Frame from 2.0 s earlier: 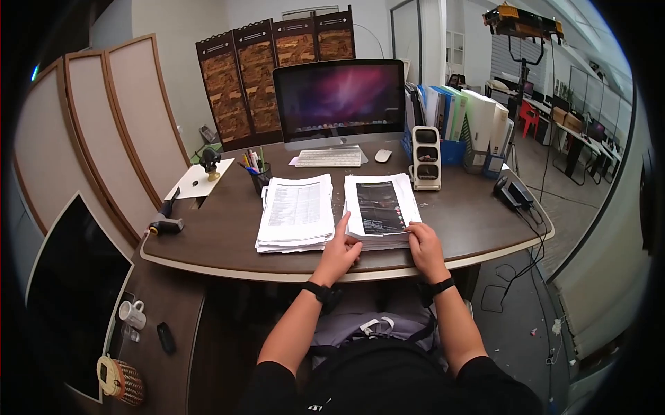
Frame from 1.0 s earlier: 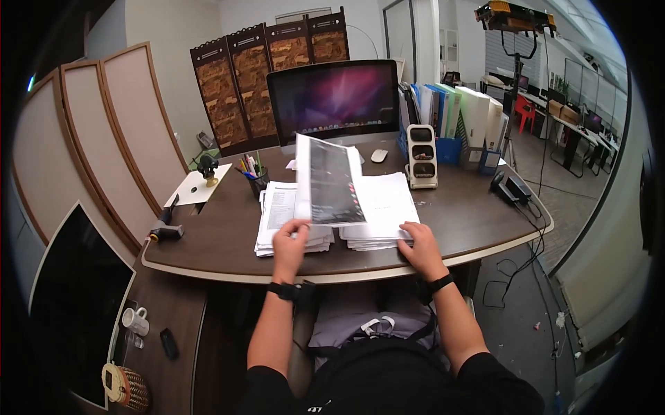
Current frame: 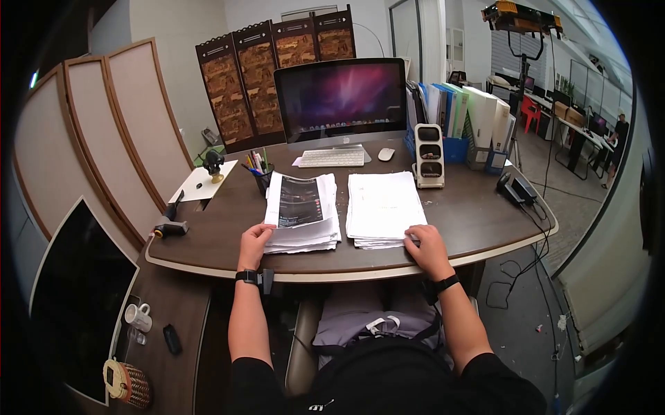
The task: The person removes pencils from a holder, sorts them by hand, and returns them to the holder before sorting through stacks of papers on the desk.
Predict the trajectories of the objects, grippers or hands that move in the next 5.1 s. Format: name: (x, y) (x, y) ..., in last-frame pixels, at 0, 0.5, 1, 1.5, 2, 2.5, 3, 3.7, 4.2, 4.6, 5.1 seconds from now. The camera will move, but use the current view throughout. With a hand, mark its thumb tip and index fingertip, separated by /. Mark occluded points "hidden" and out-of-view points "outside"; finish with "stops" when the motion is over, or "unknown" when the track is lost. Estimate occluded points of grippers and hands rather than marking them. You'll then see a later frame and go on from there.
white sheet with yellowish stains: (383, 204) (383, 204) (392, 203) (386, 207) (379, 205) (310, 203) (304, 207) stops
blank white paper sheet: hidden hidden hidden hidden hidden (385, 205) (385, 205) (386, 201) (386, 208) (383, 206) (364, 202)
left hand: (270, 229)/(274, 226) (271, 232)/(275, 229) (256, 238)/(253, 229) (365, 247)/(365, 230) (343, 248)/(348, 241) (274, 235)/(280, 229) (271, 238)/(278, 231) (319, 246)/(315, 233) (362, 244)/(366, 240) (352, 244)/(355, 240) (326, 241)/(327, 239)
right hand: (409, 239)/(410, 234) (410, 237)/(410, 232) (410, 238)/(410, 231) (413, 235)/(413, 235) (419, 235)/(413, 226) (406, 241)/(410, 229) (408, 240)/(410, 233) (417, 233)/(415, 231) (416, 238)/(416, 223) (412, 236)/(420, 211) (407, 238)/(420, 209)

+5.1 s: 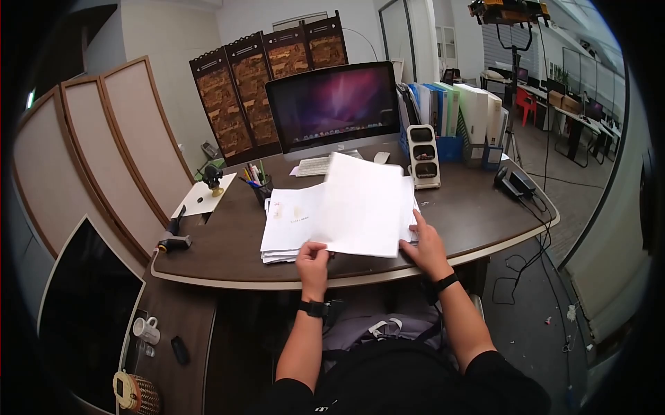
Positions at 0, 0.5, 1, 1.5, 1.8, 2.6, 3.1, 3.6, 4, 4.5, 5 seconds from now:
blank white paper sheet: (359, 207) (299, 209) (301, 215) (299, 216) (299, 216) (299, 216) hidden hidden hidden hidden hidden
blank white paper sheet: hidden (380, 207) (380, 205) (382, 202) (377, 205) (377, 218) (308, 196) (301, 214) stops
left hand: (323, 248)/(324, 246) (270, 242)/(271, 239) (267, 247)/(267, 237) (293, 251)/(284, 241) (352, 246)/(335, 222) (350, 251)/(354, 246) (288, 238)/(287, 235) (278, 243)/(276, 240) (269, 245)/(268, 232) (340, 249)/(330, 230) (358, 255)/(362, 249)
right hand: (404, 240)/(416, 211) (403, 242)/(409, 227) (413, 231)/(413, 231) (418, 227)/(417, 228) (411, 232)/(411, 229) (413, 231)/(410, 226) (403, 242)/(406, 226) (402, 244)/(404, 231) (406, 240)/(406, 232) (417, 232)/(417, 229) (411, 241)/(416, 217)

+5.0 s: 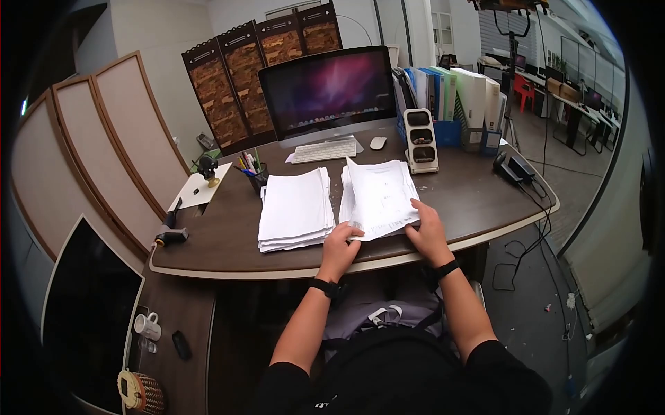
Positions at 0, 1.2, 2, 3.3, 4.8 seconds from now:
printed form sheet with QR code: (380, 199) (298, 205) (298, 205) hidden hidden
paper sheet with red writing: hidden (380, 192) (383, 192) (297, 201) (285, 208)
printed sheet with bar chart: hidden hidden hidden (381, 195) (347, 185)
left hand: (356, 241)/(360, 235) (262, 240)/(261, 224) (359, 232)/(356, 214) (274, 232)/(273, 230) (318, 236)/(319, 225)
right hand: (410, 226)/(414, 202) (409, 221)/(409, 219) (418, 220)/(416, 216) (402, 229)/(405, 219) (404, 228)/(409, 206)

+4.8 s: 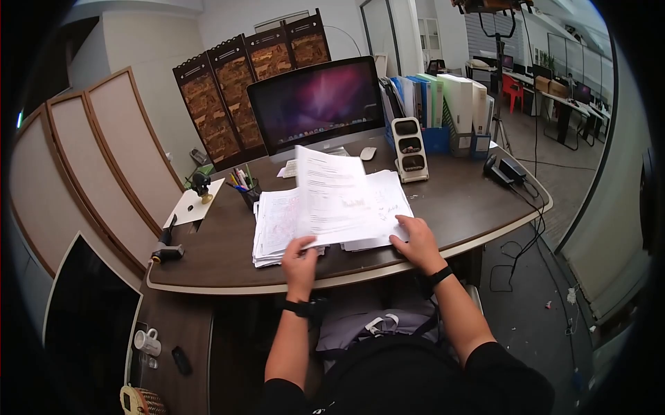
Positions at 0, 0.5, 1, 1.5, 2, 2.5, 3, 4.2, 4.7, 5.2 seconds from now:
printed sheet with bar chart: (335, 199) (287, 215) (278, 223) (278, 223) (278, 223) (278, 223) hidden hidden hidden hidden
paper sheet with handwritten notes: (389, 203) (389, 203) (358, 209) (362, 209) (363, 212) (317, 188) (284, 214) (280, 223) stops
paper sheet with faint writing: hidden hidden hidden hidden hidden (372, 207) (372, 207) (370, 206) (368, 206) (343, 216)
left hand: (310, 249)/(311, 239) (264, 248)/(265, 245) (260, 253)/(254, 237) (349, 249)/(335, 225) (355, 251)/(352, 246) (297, 236)/(297, 234) (262, 246)/(262, 245) (353, 245)/(353, 238) (349, 243)/(350, 236) (308, 248)/(310, 237)
right hand: (396, 237)/(400, 215) (387, 245)/(393, 232) (399, 232)/(398, 229) (402, 235)/(399, 232) (399, 233)/(408, 205) (393, 239)/(398, 226) (396, 237)/(396, 229) (402, 231)/(401, 229) (399, 231)/(402, 224) (394, 239)/(401, 214)

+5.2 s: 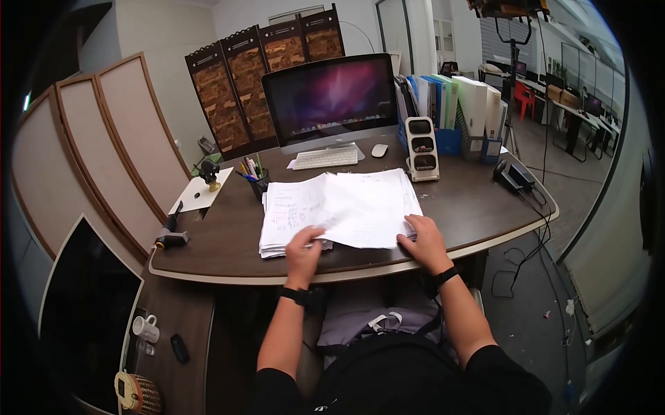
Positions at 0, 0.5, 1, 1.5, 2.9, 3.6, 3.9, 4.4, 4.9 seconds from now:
paper sheet with faint writing: (356, 211) (303, 198) (298, 210) (295, 213) (295, 213) hidden hidden hidden hidden
white sheet with columns of text: hidden (375, 204) (375, 204) (381, 198) (343, 190) (300, 208) stops
left hand: (317, 241)/(320, 230) (268, 236)/(270, 230) (268, 241)/(270, 233) (259, 242)/(258, 231) (310, 237)/(310, 231) (267, 242)/(272, 230) (254, 244)/(252, 230) (265, 248)/(264, 242) (366, 241)/(361, 226)
right hand: (403, 237)/(411, 212) (400, 238)/(406, 226) (401, 237)/(403, 228) (416, 225)/(418, 225) (400, 240)/(408, 217) (399, 242)/(404, 225) (401, 238)/(403, 227) (409, 225)/(410, 224) (405, 232)/(407, 230)

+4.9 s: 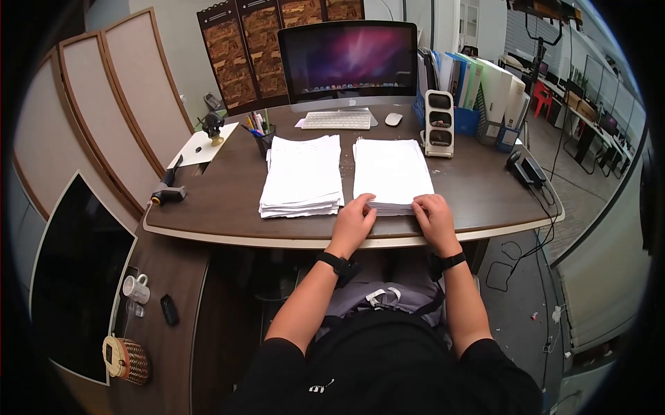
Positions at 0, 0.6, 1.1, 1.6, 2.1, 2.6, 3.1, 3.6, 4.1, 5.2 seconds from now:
blank white paper sheet: (392, 171) (390, 174) (319, 137) (307, 165) stops
left hand: (374, 210)/(370, 193) (357, 205)/(363, 202) (291, 184)/(289, 176) (277, 195)/(276, 190) (276, 202)/(266, 186) (370, 211)/(369, 196) (365, 207)/(363, 195) (361, 207)/(361, 193) (361, 202)/(361, 198) (353, 195)/(355, 196)

